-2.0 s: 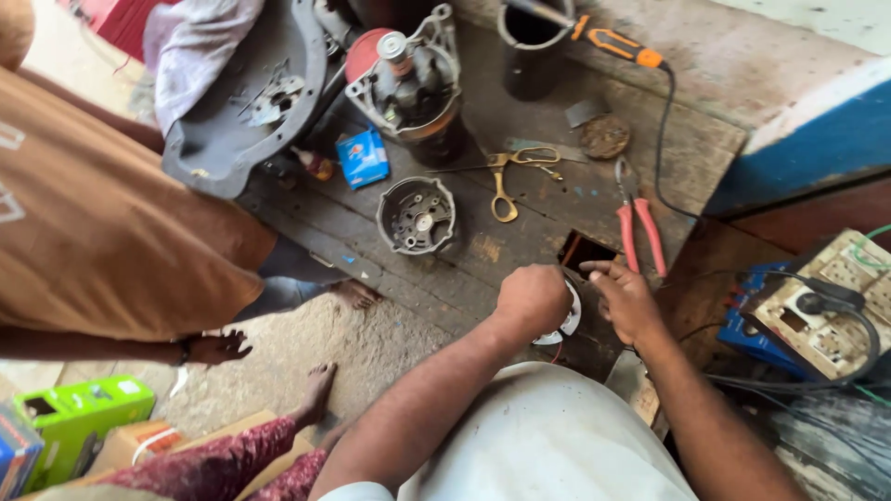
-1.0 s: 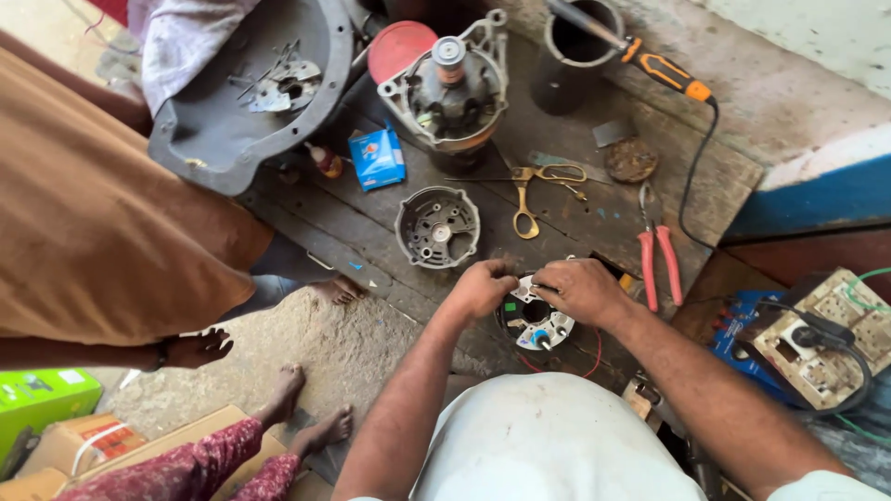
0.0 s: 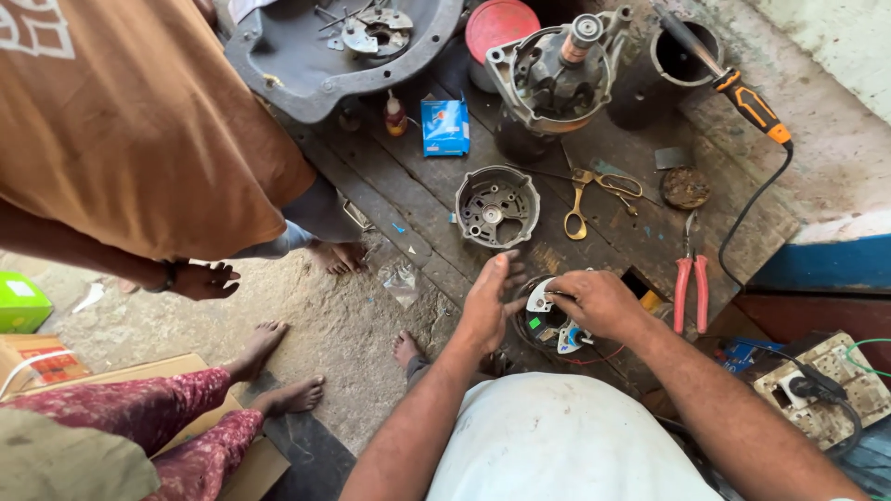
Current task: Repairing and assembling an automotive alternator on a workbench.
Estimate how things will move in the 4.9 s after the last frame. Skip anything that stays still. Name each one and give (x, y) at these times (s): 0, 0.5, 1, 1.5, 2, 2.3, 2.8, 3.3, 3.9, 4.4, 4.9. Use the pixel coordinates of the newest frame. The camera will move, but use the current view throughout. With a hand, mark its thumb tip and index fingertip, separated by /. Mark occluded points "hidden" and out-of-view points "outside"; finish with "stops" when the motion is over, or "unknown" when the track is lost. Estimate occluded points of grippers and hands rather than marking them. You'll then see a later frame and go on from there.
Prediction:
alternator stator with white rectifier plate: (553, 316) (553, 316) (556, 310) (541, 304) (543, 302) (572, 332) (561, 308) (560, 309) (563, 308) (575, 301) (559, 302)
left hand: (499, 257)/(517, 252) (539, 232)/(557, 242) (515, 233)/(537, 238) (497, 233)/(517, 235) (501, 233)/(525, 236) (455, 303)/(511, 323) (512, 237)/(539, 241) (515, 237)/(542, 241) (514, 237)/(539, 241) (532, 230)/(556, 235) (531, 241)/(552, 252)
right hand: (549, 301)/(550, 292) (551, 301)/(550, 293) (573, 272)/(566, 275) (620, 260)/(578, 264) (592, 299)/(573, 283) (583, 290)/(572, 274) (567, 282)/(564, 263) (554, 288)/(551, 266) (633, 267)/(625, 252) (615, 274)/(608, 267) (581, 274)/(582, 262)

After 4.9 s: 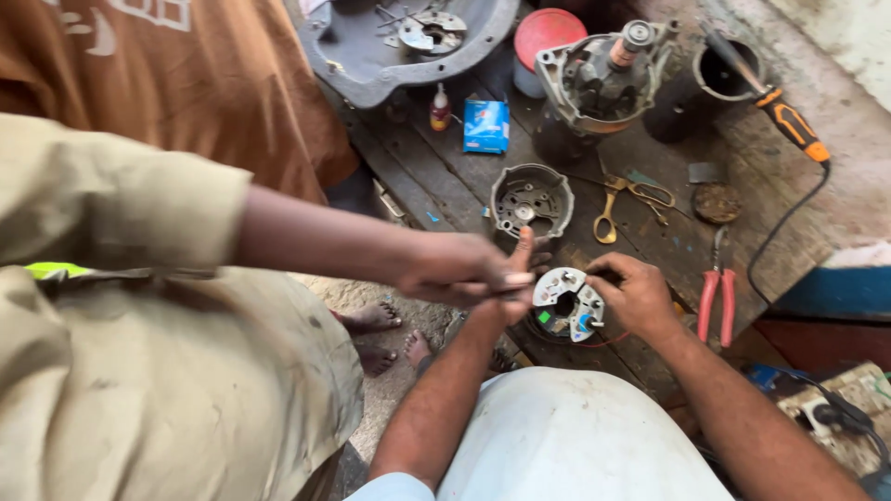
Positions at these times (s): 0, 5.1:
right hand: (589, 278)/(591, 267) outside

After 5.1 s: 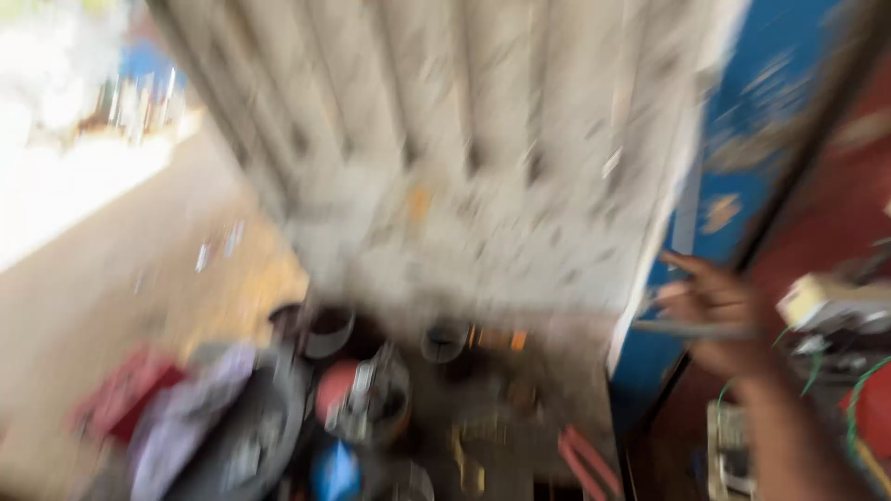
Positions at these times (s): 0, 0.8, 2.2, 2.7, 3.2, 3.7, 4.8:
T-handle socket wrench: (692, 330) (511, 454) (465, 482) (472, 490) (459, 491) (474, 495) (479, 482)
right hand: (674, 286)/(681, 248) (538, 436)/(520, 412) (466, 498)/(464, 482) outside/(461, 489) outside/(442, 484) outside/(465, 493) (473, 483)/(477, 485)

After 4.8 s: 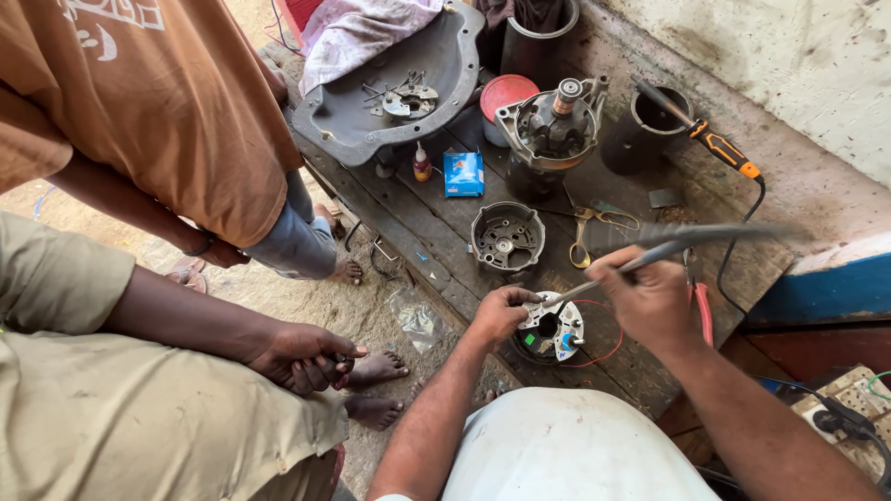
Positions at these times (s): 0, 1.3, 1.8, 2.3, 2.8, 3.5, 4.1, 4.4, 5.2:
T-handle socket wrench: (613, 274) (625, 277) (683, 357) (631, 351) (625, 329) stops
left hand: (524, 318)/(537, 302) (534, 318)/(538, 308) (538, 319)/(538, 304) (533, 302)/(534, 294) (533, 301)/(519, 275) (538, 314)/(516, 273) (523, 293)/(515, 270) (528, 298)/(524, 276) (540, 324)/(536, 314)
right hand: (598, 271)/(597, 274) (633, 259)/(629, 258) (661, 330)/(659, 325) (609, 325)/(611, 305) (572, 305)/(554, 284) (563, 310)/(555, 291) (557, 316)/(547, 285) (552, 316)/(546, 284) (559, 320)/(549, 288)

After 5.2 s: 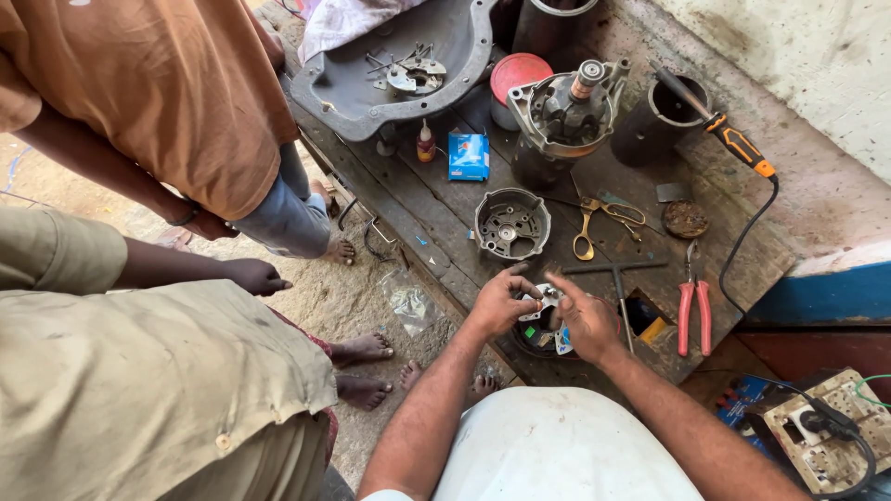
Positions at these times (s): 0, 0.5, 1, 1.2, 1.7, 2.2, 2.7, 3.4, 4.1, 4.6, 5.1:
alternator stator with white rectifier plate: (544, 320) (543, 320) (540, 320) (542, 322) (544, 321) (546, 322) (553, 316) (544, 315) (558, 312) (564, 308) (565, 302)
red-handled pliers: (692, 295) (692, 295) (692, 295) (692, 295) (692, 295) (692, 295) (692, 295) (701, 325) (642, 327) (635, 319) (634, 332)
left hand: (539, 309)/(536, 299) (539, 309)/(536, 298) (532, 298)/(534, 280) (524, 282)/(528, 259) (515, 280)/(525, 258) (515, 280)/(527, 257) (517, 290)/(518, 269) (538, 325)/(506, 284) (550, 318)/(559, 279) (569, 321)/(575, 278) (575, 315)/(579, 278)
right hand: (561, 305)/(551, 274) (555, 307)/(551, 272) (548, 309)/(547, 284) (543, 315)/(538, 296) (531, 308)/(540, 298) (533, 303)/(539, 297) (647, 284)/(665, 275) (705, 354)/(693, 343) (682, 366)/(652, 323) (685, 352)/(659, 324) (668, 374)/(661, 350)

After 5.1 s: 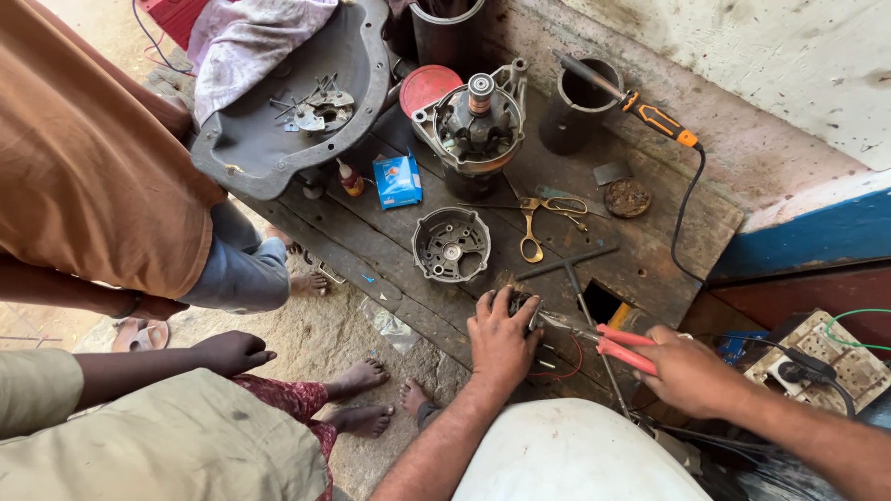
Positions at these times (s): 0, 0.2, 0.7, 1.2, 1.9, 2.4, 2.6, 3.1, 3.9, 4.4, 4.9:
alternator stator with white rectifier plate: (525, 326) (530, 327) (528, 332) (530, 334) (531, 335) (529, 334) (532, 332) (530, 322) (535, 331) (538, 336) (537, 339)
red-handled pliers: (601, 338) (605, 343) (601, 330) (600, 328) (595, 320) (598, 328) (591, 314) (578, 287) (588, 300) (597, 309) (596, 318)
left hand: (538, 334)/(535, 296) (535, 341)/(539, 297) (538, 341)/(542, 299) (541, 340)/(542, 299) (539, 336)/(536, 295) (536, 335)/(536, 293) (531, 337)/(532, 290) (528, 321)/(522, 280) (538, 332)/(528, 286) (545, 335)/(530, 294) (546, 339)/(530, 297)
right hand: (642, 375)/(632, 349) (643, 380)/(649, 368) (655, 364)/(633, 327) (653, 348)/(638, 323) (650, 338)/(630, 304) (641, 371)/(636, 352) (651, 336)/(645, 310) (652, 301)/(615, 271) (656, 303)/(659, 285) (659, 320)/(673, 307) (662, 342)/(663, 320)

